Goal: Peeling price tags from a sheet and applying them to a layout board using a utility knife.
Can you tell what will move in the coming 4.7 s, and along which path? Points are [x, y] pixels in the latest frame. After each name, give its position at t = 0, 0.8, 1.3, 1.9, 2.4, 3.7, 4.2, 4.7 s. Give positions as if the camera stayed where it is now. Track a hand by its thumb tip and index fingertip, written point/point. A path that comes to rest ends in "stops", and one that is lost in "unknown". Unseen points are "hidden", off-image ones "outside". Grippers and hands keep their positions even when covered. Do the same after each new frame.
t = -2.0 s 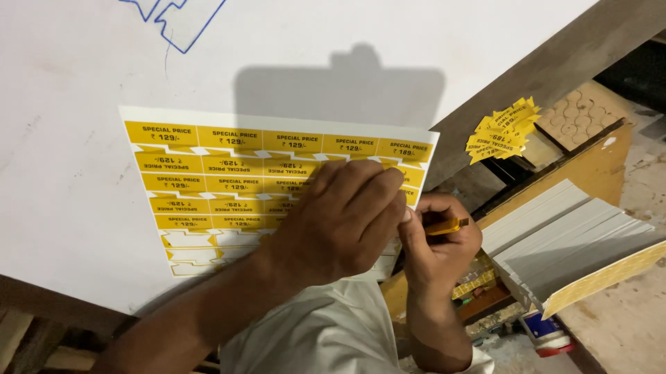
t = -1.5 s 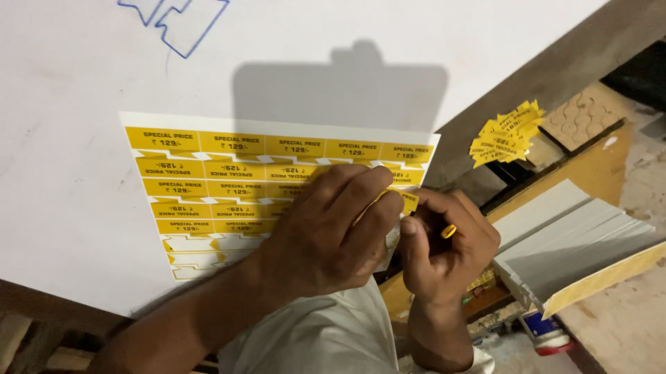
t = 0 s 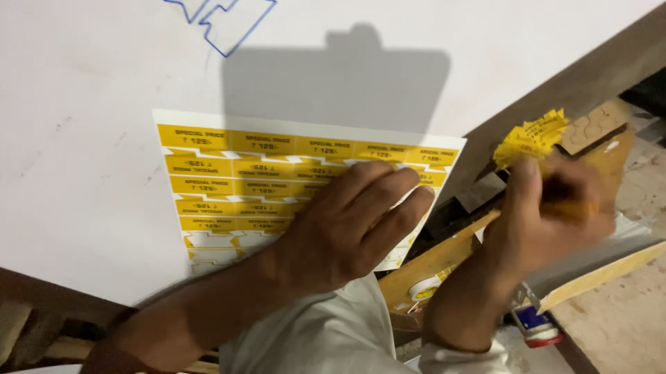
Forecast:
yellow price tag sheet: [302, 203] [294, 228] [288, 226] [283, 222] [285, 224] [292, 223] [285, 215] [281, 219]
yellow utility knife: [567, 209] [457, 238] [456, 246] [465, 239] [472, 265] [469, 256] [459, 257] [450, 249]
yellow price tag: [529, 148] [504, 145] stops
yellow price tag: [427, 178] [433, 198] [425, 202] [421, 201] [424, 208] [425, 211] [408, 211] [405, 211]
left hand: [401, 222]/[425, 190] [408, 228]/[426, 192] [413, 224]/[416, 209] [410, 216]/[412, 202] [410, 232]/[428, 196] [389, 224]/[411, 190] [389, 227]/[392, 206] [394, 224]/[388, 214]
right hand: [528, 168]/[537, 173] [416, 222]/[417, 213] [411, 228]/[415, 215] [421, 214]/[444, 213] [427, 226]/[460, 197] [424, 224]/[448, 186] [416, 220]/[462, 175] [402, 218]/[462, 186]

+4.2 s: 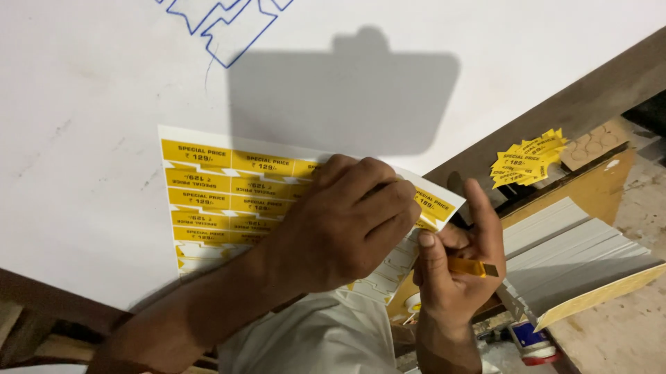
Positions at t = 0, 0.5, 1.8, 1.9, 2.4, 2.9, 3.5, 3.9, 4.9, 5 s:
yellow utility knife: [468, 267] [459, 258] [426, 263] [441, 258] [482, 256] [491, 234] [478, 250] [479, 259] stops
yellow price tag: [421, 220] [418, 220] [389, 214] [387, 217] hidden hidden hidden hidden hidden hidden
left hand: [400, 236]/[405, 215] [406, 233]/[401, 222] [392, 237]/[422, 193] [392, 238]/[416, 200] [403, 231]/[394, 228] [402, 233]/[407, 229] [406, 242]/[413, 230] [427, 244]/[435, 238] stops
right hand: [426, 229]/[473, 186] [411, 226]/[472, 196] [400, 226]/[413, 213] [405, 227]/[419, 212] [446, 229]/[457, 210] [446, 211]/[472, 187] [431, 225]/[470, 202] [435, 232]/[475, 210] stops

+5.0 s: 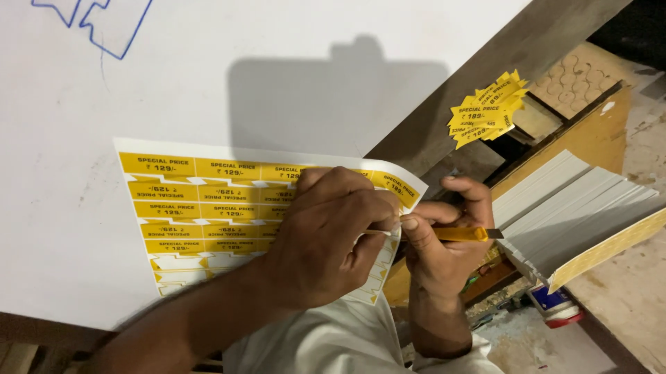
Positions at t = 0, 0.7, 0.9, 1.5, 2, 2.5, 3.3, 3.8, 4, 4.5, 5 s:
yellow price tag sheet: [268, 223] [289, 234] [297, 232] [266, 246] [161, 219] [120, 252] [57, 198] [65, 208] [64, 206] [85, 223] [131, 222]
yellow utility knife: [462, 234] [478, 261] [477, 252] [499, 280] [458, 234] [638, 30] hidden hidden hidden hidden outside
yellow price tag: hidden [375, 222] [378, 218] [368, 242] [321, 212] hidden hidden hidden hidden hidden [287, 158]
left hand: [386, 224]/[388, 220] [387, 234]/[381, 222] [384, 234]/[382, 220] [365, 252]/[358, 245] [275, 217]/[297, 187] [241, 207]/[213, 181] [147, 148]/[128, 96] [151, 149]/[127, 98] [156, 148]/[125, 89] [173, 161]/[144, 112] [199, 190]/[212, 150]
right hand: [407, 216]/[450, 184] [421, 226]/[431, 219] [422, 230]/[433, 218] [427, 237]/[442, 214] [368, 203]/[369, 182] outside unknown

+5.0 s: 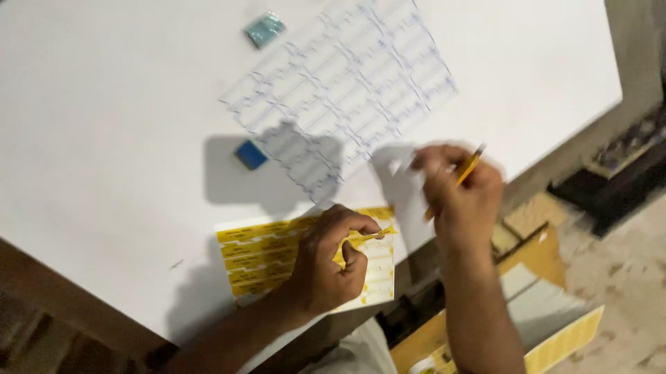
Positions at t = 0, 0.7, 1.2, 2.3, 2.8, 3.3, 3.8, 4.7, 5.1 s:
yellow price tag sheet: [310, 264] [353, 246] [335, 244] [300, 264] [297, 266] [293, 260] [296, 257] [303, 257] [302, 258]
yellow utility knife: [461, 177] [517, 229] [462, 237] [413, 254] [413, 257] [397, 266] [401, 256] [412, 252] [422, 243]
yellow price tag: [371, 236] [467, 219] [445, 211] stops
yellow price tag: [379, 213] [379, 213] [379, 213] [380, 228] [377, 229] [376, 226] [369, 228] [352, 230] [379, 228]
left hand: [350, 247]/[368, 229] [393, 251]/[398, 251] [357, 230]/[357, 214] [373, 244]/[375, 231] [372, 240]/[370, 230] [374, 236]/[368, 227] [360, 241]/[360, 234] [368, 238]/[369, 215] [360, 238]/[368, 208]
right hand: [428, 162]/[420, 167] [489, 222]/[491, 224] [444, 230]/[449, 231] [385, 245]/[397, 213] [381, 248]/[405, 216] [379, 245]/[385, 238] [382, 240]/[385, 230] [383, 229]/[387, 232] [395, 228]/[398, 226]

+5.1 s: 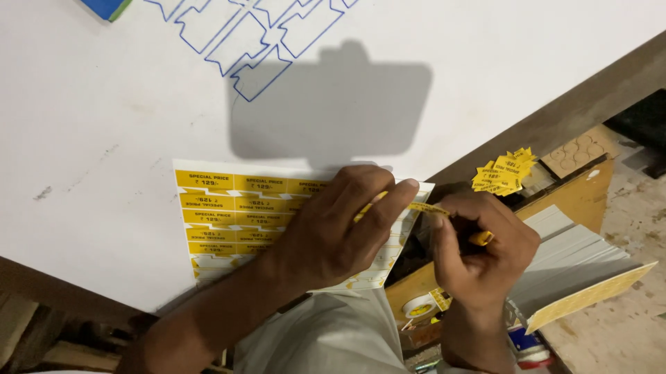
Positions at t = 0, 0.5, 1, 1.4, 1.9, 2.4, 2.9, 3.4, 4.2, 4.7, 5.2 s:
yellow price tag sheet: [298, 231] [307, 220] [166, 186] stops
yellow utility knife: [481, 238] [478, 246] [497, 272] [501, 277] [471, 283] [487, 317] [464, 300] [481, 299] [511, 232] [479, 165] [641, 40]
yellow price tag: [418, 208] [440, 226] [468, 257] [442, 257] [437, 266] [510, 298] [464, 234] [496, 230] [588, 110] outside outside
left hand: [386, 219]/[409, 181] [427, 231]/[438, 206] [450, 275]/[467, 261] [435, 276]/[447, 250] [424, 271]/[427, 261] [415, 298]/[416, 291] [413, 326]/[429, 312] [411, 312]/[388, 289] [326, 215]/[337, 161] [328, 137]/[261, 53] [429, 33]/outside
right hand: [442, 207]/[446, 205] [455, 234]/[444, 216] [460, 262]/[459, 248] [454, 259]/[463, 254] [437, 266]/[446, 256] [424, 317]/[444, 310] [442, 313]/[481, 238] [428, 289]/[505, 237] [454, 209]/[606, 123] [394, 138]/outside [461, 33]/outside

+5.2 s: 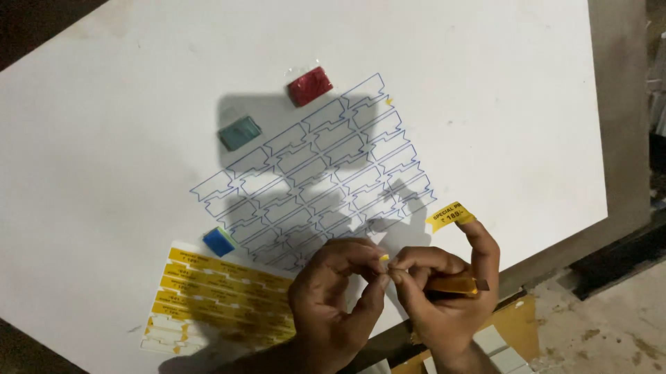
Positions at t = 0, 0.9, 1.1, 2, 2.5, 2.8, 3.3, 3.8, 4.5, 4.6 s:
yellow utility knife: [454, 285] [464, 137] [463, 151] [457, 71] [437, 78] [476, 64] [456, 76] [483, 214] hidden hidden
yellow price tag: [450, 216] [424, 84] [447, 86] outside outside outside outside [507, 94] hidden hidden
left hand: [385, 279]/[377, 253] [366, 170]/[368, 107] [365, 166]/[366, 103] [366, 133]/[374, 85] [368, 133]/[373, 73] [362, 139]/[376, 82] [359, 145]/[371, 91] [370, 185]/[387, 143] [415, 278]/[447, 255] [408, 283]/[441, 259]
right hand: [400, 267]/[464, 218] [399, 143]/[443, 78] [402, 142]/[462, 78] [414, 69]/[491, 12] [405, 72]/[483, 1] [429, 72]/outside [421, 78]/outside [421, 176]/[531, 100] [507, 257]/[499, 255] [510, 265]/[502, 263]

